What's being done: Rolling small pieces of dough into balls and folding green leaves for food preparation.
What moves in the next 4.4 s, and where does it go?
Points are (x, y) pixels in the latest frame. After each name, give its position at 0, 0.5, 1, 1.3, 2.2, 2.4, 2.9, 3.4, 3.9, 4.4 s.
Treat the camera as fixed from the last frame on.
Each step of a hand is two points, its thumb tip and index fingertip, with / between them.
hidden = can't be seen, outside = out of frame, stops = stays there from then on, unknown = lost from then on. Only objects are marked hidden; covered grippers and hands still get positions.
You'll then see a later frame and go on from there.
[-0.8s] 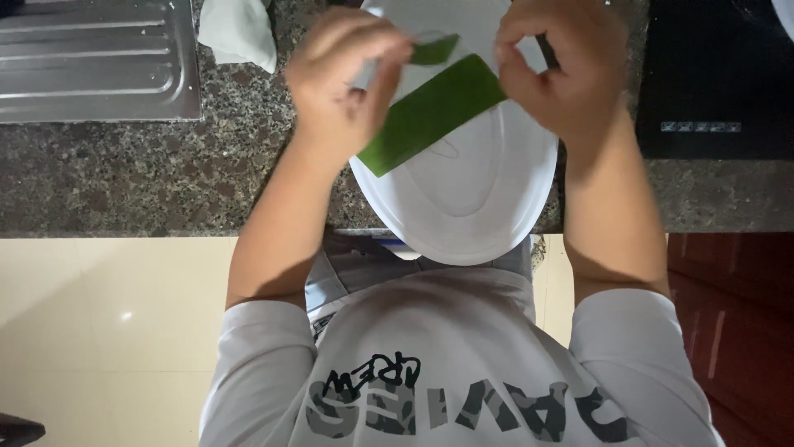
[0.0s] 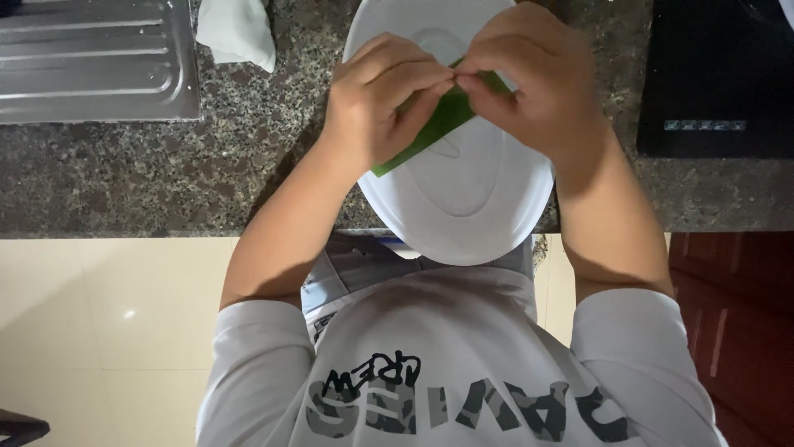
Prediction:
small green leaf piece: (452, 72) (446, 58) (429, 61) (453, 78) (446, 74) (425, 84) (432, 79) (434, 84) (459, 70) (488, 50)
left hand: (440, 74)/(445, 75) (415, 52)/(423, 61) (396, 38)/(405, 50) (431, 66)/(438, 75) (436, 69)/(436, 67) (436, 72)/(433, 69) (428, 65)/(431, 77) (439, 75)/(439, 77) (417, 58)/(417, 55) (382, 29)/(385, 43)
right hand: (458, 66)/(466, 71) (489, 46)/(495, 39) (511, 35)/(503, 62) (457, 67)/(463, 62) (458, 56)/(461, 67) (452, 66)/(458, 73) (466, 63)/(469, 75) (457, 69)/(463, 79) (492, 44)/(491, 66) (524, 32)/(523, 51)

